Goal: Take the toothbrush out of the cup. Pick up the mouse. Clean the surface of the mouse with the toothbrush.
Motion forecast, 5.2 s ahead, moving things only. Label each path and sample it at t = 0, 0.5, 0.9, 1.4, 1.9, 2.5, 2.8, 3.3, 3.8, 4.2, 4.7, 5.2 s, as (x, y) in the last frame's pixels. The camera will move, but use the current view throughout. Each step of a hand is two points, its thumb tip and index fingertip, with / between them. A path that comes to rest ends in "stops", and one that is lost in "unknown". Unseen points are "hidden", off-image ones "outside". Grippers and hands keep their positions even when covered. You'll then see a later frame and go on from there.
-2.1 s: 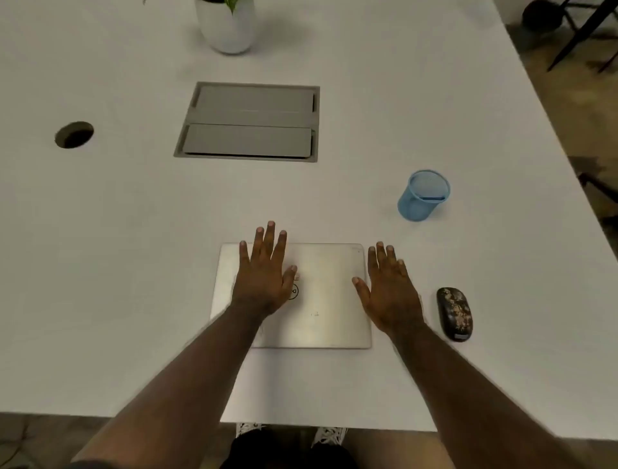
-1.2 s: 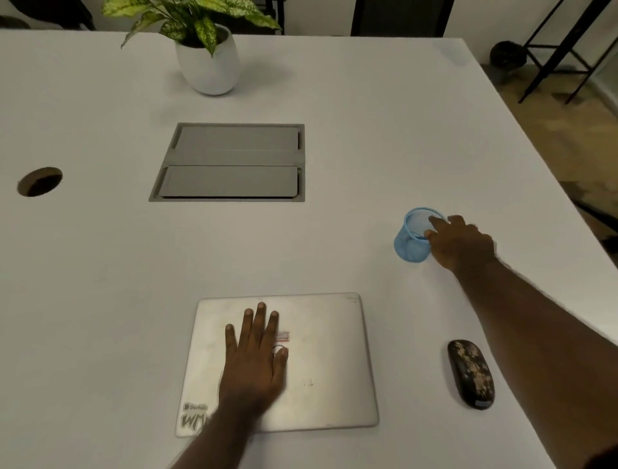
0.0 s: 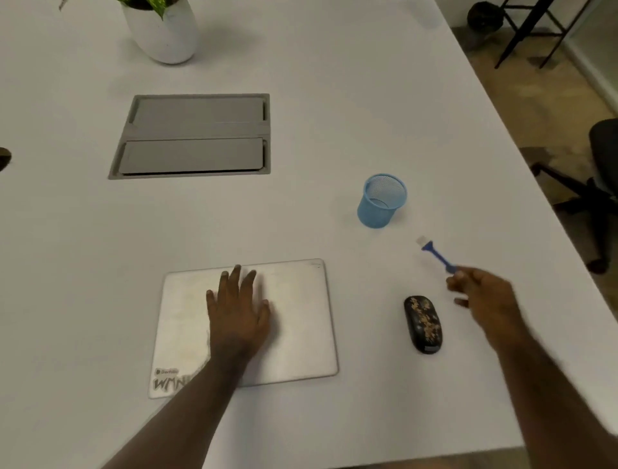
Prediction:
small blue brush: (441, 259) (457, 300) (460, 306) (490, 325) outside hidden hidden hidden hidden hidden hidden hidden
black computer mouse: (423, 324) (423, 324) (427, 326) (436, 339) (484, 412) outside outside outside outside outside outside outside
left hand: (263, 304)/(252, 278) (404, 332)/(397, 309) (416, 324)/(412, 318) (419, 331)/(436, 330) (463, 396)/(486, 401) outside outside outside outside outside outside outside
right hand: (459, 274)/(448, 269) (457, 316)/(448, 310) (459, 322)/(448, 316) (485, 340)/(470, 335) outside unknown

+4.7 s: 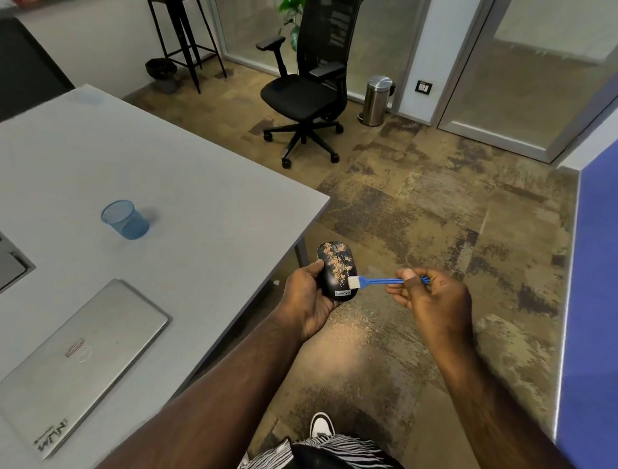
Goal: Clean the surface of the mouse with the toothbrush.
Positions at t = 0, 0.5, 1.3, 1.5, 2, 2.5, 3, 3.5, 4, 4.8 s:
small blue brush: (386, 281) (397, 266) (399, 257) (399, 259) (394, 259) (399, 249) (404, 244) (394, 250) (393, 249) (412, 251)
black computer mouse: (337, 271) (341, 273) (345, 277) (346, 278) (348, 278) (351, 281) (355, 286) (358, 287) stops
left hand: (321, 265)/(342, 262) (325, 268)/(343, 266) (329, 271)/(346, 270) (329, 272)/(347, 272) (333, 272)/(351, 271) (337, 275)/(354, 272) (340, 279)/(358, 275) (342, 280)/(362, 276) stops
right hand: (407, 272)/(399, 271) (418, 258)/(410, 257) (419, 246)/(414, 247) (414, 247)/(408, 250) (411, 244)/(406, 247) (415, 237)/(409, 240) (418, 232)/(415, 234) (408, 235)/(404, 238) (409, 231)/(405, 233) (429, 233)/(425, 236)

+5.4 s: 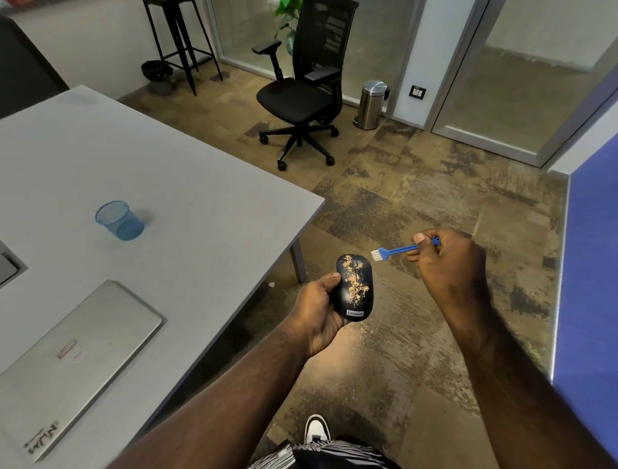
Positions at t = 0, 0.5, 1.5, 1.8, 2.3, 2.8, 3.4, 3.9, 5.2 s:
small blue brush: (404, 250) (391, 259) (402, 255) (401, 258) (401, 263) (399, 266) (407, 269) (405, 273) (401, 277)
right hand: (419, 232)/(415, 234) (408, 238)/(404, 241) (416, 238)/(412, 240) (417, 242)/(412, 242) (417, 246)/(412, 248) (414, 246)/(409, 250) (422, 250)/(417, 254) (421, 258)/(416, 256) (417, 259)/(412, 260)

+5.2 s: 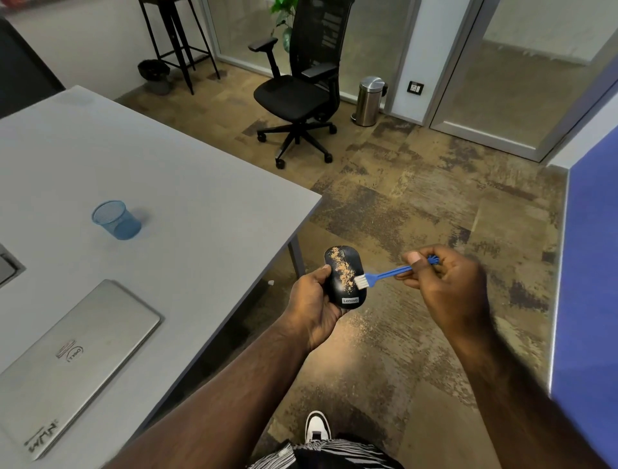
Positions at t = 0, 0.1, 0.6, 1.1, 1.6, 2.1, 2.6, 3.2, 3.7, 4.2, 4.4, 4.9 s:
small blue brush: (394, 272) (394, 272) (405, 261) (390, 265) (400, 252) (393, 258) (392, 256) (407, 246) (397, 259) (396, 273) (398, 268) (392, 286)
left hand: (329, 271)/(348, 269) (330, 272)/(350, 269) (330, 273)/(348, 271) (331, 272)/(352, 270) (333, 274)/(353, 271) (337, 274)/(359, 272) (336, 276)/(354, 273) (339, 279)/(356, 276) (339, 278)/(359, 275) (338, 279)/(358, 275) (335, 276)/(354, 274) (335, 269)/(359, 267)
right hand: (410, 253)/(405, 255) (408, 254)/(403, 253) (422, 247)/(416, 246) (405, 247)/(403, 248) (415, 238)/(411, 239) (408, 241)/(404, 243) (407, 240)/(401, 242) (422, 233)/(414, 234) (413, 241)/(407, 247) (411, 248)/(406, 254) (413, 250)/(408, 253) (410, 264)/(403, 266)

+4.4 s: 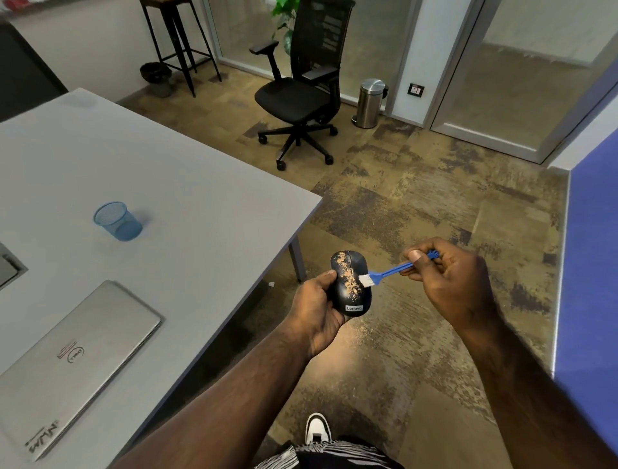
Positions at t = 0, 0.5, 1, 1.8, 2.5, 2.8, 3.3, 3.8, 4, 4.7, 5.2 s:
small blue brush: (397, 269) (391, 286) (401, 282) (417, 250) (413, 260) (388, 279) (405, 267) (398, 254) (421, 242) (399, 252) (406, 242)
black computer mouse: (351, 282) (351, 276) (345, 273) (347, 270) (345, 269) (345, 269) (345, 270) (346, 270) (347, 271) (351, 272) (356, 276)
left hand: (335, 277)/(354, 275) (335, 270)/(359, 268) (327, 255)/(355, 260) (326, 254)/(353, 256) (325, 255)/(353, 254) (323, 253)/(352, 253) (323, 255)/(349, 253) (324, 255)/(352, 255) (323, 255)/(351, 256) (329, 255)/(359, 259) (335, 258)/(365, 262)
right hand: (412, 251)/(407, 255) (409, 265)/(402, 267) (424, 264)/(415, 264) (441, 238)/(432, 234) (431, 246)/(426, 243) (406, 262)/(398, 260) (424, 251)/(419, 251) (419, 241)/(413, 237) (442, 228)/(435, 227) (416, 235)/(411, 236) (422, 228)/(416, 227)

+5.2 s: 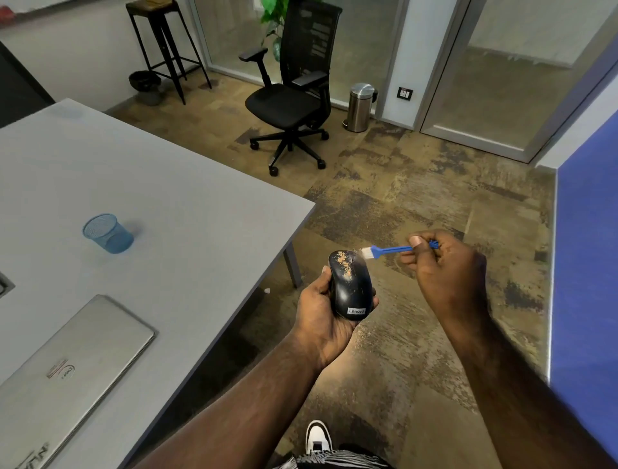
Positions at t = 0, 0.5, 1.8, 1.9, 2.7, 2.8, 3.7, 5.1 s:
small blue brush: (399, 250) (403, 249) (399, 259) (406, 248) (391, 243) (395, 240) (386, 248) (389, 249)
black computer mouse: (351, 284) (351, 287) (352, 287) (353, 289) (357, 291) stops
left hand: (329, 267)/(359, 270) (331, 269)/(360, 273) (331, 270)/(364, 274) (333, 270)/(364, 276) (336, 272)/(367, 279) stops
right hand: (415, 235)/(409, 234) (423, 232)/(414, 232) (416, 239)/(411, 243) (422, 232)/(415, 232) (405, 224)/(400, 229) (409, 222)/(404, 226) (402, 227)/(395, 230) (404, 233)/(396, 232)

